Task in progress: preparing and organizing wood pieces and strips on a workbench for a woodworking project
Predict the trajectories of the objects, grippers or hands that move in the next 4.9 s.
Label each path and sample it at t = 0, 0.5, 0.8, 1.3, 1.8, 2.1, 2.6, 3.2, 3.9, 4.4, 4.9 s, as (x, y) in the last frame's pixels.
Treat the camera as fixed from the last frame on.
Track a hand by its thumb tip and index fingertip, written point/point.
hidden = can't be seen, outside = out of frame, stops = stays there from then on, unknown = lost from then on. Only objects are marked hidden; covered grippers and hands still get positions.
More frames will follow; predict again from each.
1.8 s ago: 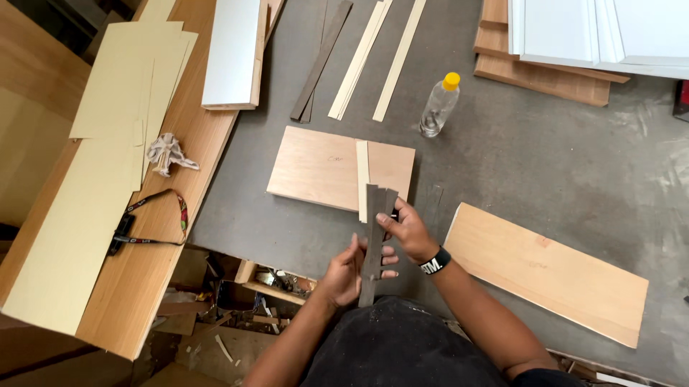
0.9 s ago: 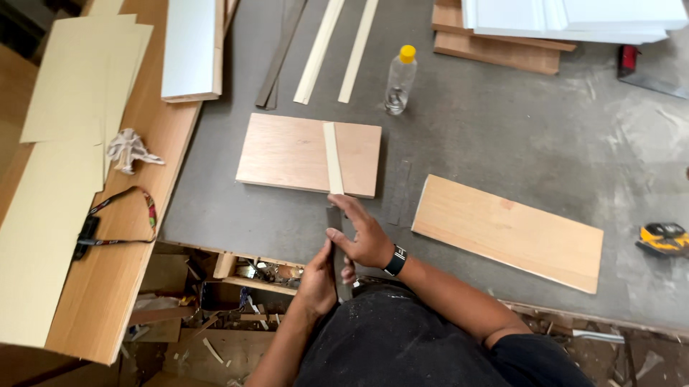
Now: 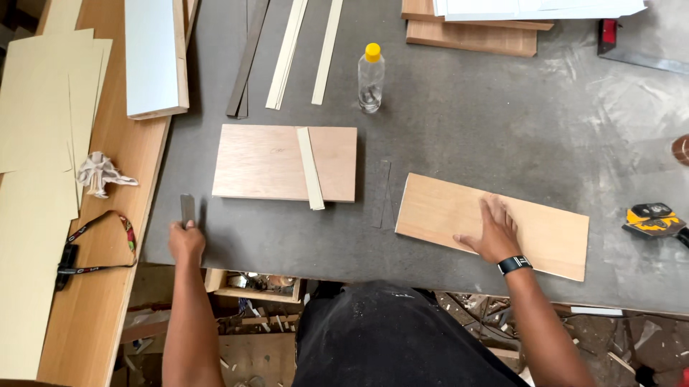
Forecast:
bunch of short dark strips: (188, 224) (195, 223) (195, 235) (195, 235) (195, 235) (195, 235) (195, 235) (195, 235) (198, 230) (197, 214) (447, 131)
bunch of short cream strips: (310, 168) (310, 168) (310, 168) (313, 173) (281, 238) (295, 232) (400, 154) (480, 110) (463, 109) (490, 115) (502, 121)
single short grey strip: (382, 193) (382, 193) (382, 193) (382, 193) (382, 193) (371, 183) (464, 166) (562, 135) hidden hidden (549, 143)
left hand: (192, 225)/(187, 227) (200, 222)/(181, 221) (305, 198)/(293, 207) (315, 200)/(323, 209) (286, 274)/(291, 287) (301, 271)/(308, 283) (394, 192)/(399, 205) (446, 135)/(427, 146) (201, 230)/(191, 238) (222, 217)/(207, 223) (454, 136)/(437, 132)
right hand: (456, 239)/(481, 201) (454, 230)/(475, 187) (403, 194)/(416, 163) (362, 184)/(368, 166) (371, 196)/(391, 184) (372, 198)/(384, 189) (459, 165)/(468, 156) (558, 150)/(586, 147) (461, 143)/(462, 130) (486, 142)/(490, 131) (509, 153)/(526, 140)

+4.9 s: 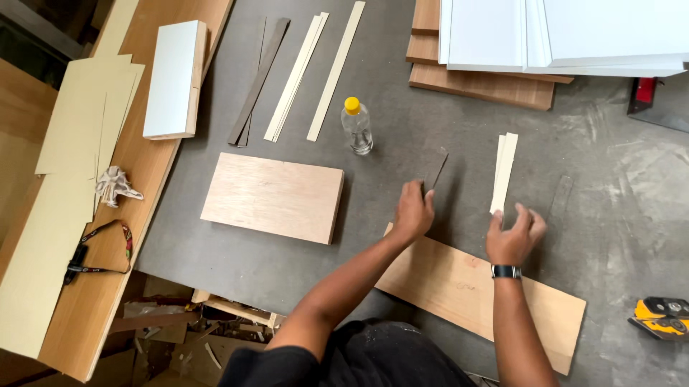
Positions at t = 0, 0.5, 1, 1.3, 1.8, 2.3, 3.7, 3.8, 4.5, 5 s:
plywood board with one white face: (273, 198) (273, 198) (267, 209) (272, 236) (294, 240) (274, 240) (310, 301) (281, 299) (259, 278) (278, 251)
plain plywood board: hidden hidden (261, 223) (262, 250) (278, 253) (287, 273) (242, 285) stops
left hand: (431, 194)/(417, 186) (311, 242)/(282, 241) (270, 255)/(269, 259) (257, 286)/(248, 287) (264, 292)/(255, 279) (221, 278)/(238, 286) (222, 282)/(228, 281) (204, 275)/(230, 268) (196, 331)/(207, 294) (221, 311)/(216, 287)
right hand: (498, 215)/(516, 205) (363, 212)/(375, 192) (312, 222)/(333, 200) (308, 282)/(335, 260) (313, 307)/(340, 299) (287, 322)/(318, 292) (370, 361)/(381, 340) (343, 366)/(362, 337) (272, 278)/(312, 246) (298, 274)/(328, 245)

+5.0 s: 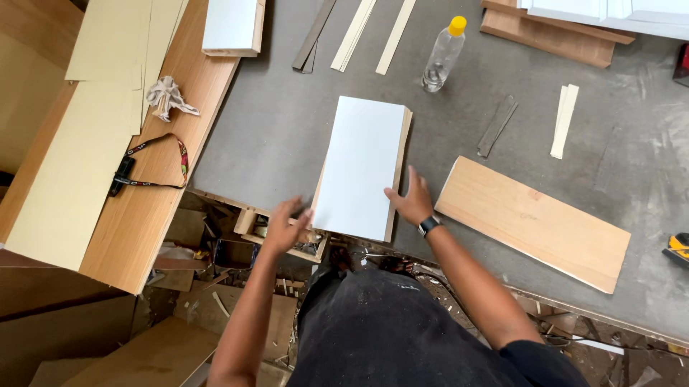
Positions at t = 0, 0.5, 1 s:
plywood board with one white face: (361, 168) (365, 164) (377, 169)
plain plywood board: (358, 174) (366, 170) (378, 174)
left hand: (315, 214)/(301, 196) (335, 231)/(323, 204) (342, 234)/(330, 204)
right hand: (384, 189)/(409, 166) (377, 211)/(398, 203) (383, 212)/(411, 202)

